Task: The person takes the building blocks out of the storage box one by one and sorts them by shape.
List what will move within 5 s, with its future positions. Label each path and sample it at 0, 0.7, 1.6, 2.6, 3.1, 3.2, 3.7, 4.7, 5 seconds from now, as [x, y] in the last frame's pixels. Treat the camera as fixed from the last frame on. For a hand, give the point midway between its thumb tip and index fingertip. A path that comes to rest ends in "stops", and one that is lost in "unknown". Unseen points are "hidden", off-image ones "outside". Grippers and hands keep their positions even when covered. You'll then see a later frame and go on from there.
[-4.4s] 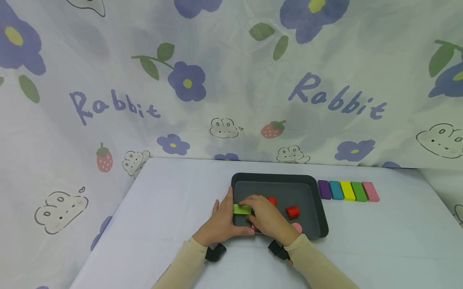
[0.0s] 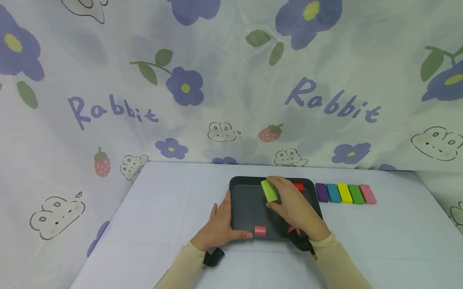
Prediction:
lime green rectangular block: [269, 191] [281, 186] [308, 184] [341, 187] [358, 189] [362, 190] [373, 190] [381, 192] [381, 193]
right hand: [260, 194] [272, 187] [300, 185] [334, 188] [352, 191] [355, 192] [365, 193] [376, 195] [377, 195]

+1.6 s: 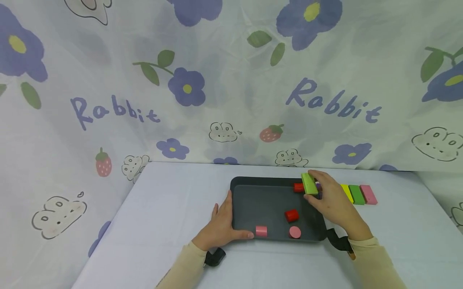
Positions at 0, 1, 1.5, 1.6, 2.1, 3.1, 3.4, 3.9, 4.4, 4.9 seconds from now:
lime green rectangular block: [309, 184] [342, 187] [359, 189] [363, 190] [374, 190] [382, 192] stops
right hand: [301, 185] [335, 188] [353, 191] [356, 192] [366, 193] [377, 195] [378, 195] [375, 196] [373, 196] [368, 191]

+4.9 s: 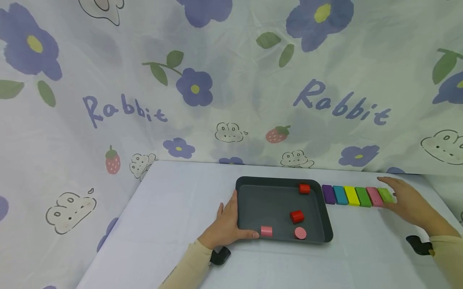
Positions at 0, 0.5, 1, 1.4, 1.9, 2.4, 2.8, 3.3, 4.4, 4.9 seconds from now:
right hand: [375, 194] [356, 187] [339, 187] [324, 183] [310, 179] [299, 183] [296, 188] [294, 190] stops

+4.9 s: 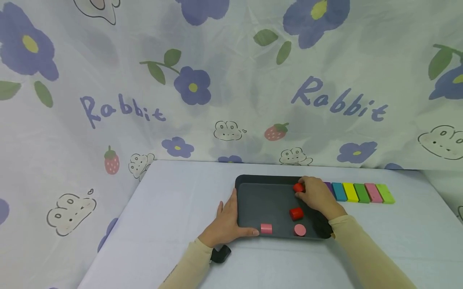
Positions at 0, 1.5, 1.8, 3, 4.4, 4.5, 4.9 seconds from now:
red cylinder block: [299, 188] [316, 188] [322, 190] [333, 200] [333, 204] stops
right hand: [291, 190] [309, 190] [315, 193] [327, 202] [327, 208] stops

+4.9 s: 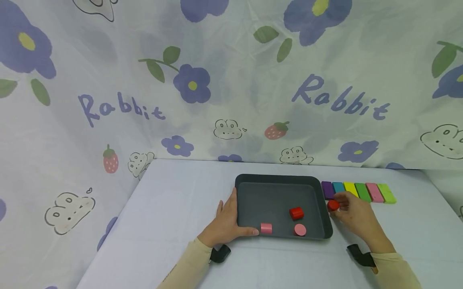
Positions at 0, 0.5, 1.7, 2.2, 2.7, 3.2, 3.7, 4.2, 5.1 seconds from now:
red cylinder block: [297, 214] [297, 214] [297, 214] [297, 214] [296, 213] [296, 212] [298, 212] [300, 211] [306, 203]
right hand: [328, 207] [330, 203] [300, 204] [291, 208] [286, 212] [286, 213] [288, 213] [290, 213] [293, 204]

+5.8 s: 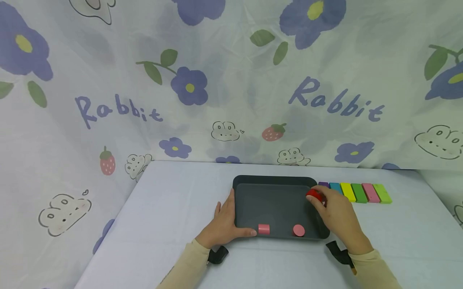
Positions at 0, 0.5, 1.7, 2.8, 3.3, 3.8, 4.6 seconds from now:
red cylinder block: [314, 195] [325, 192] [339, 193] [342, 201] [342, 204] stops
right hand: [302, 196] [316, 191] [334, 193] [336, 202] stops

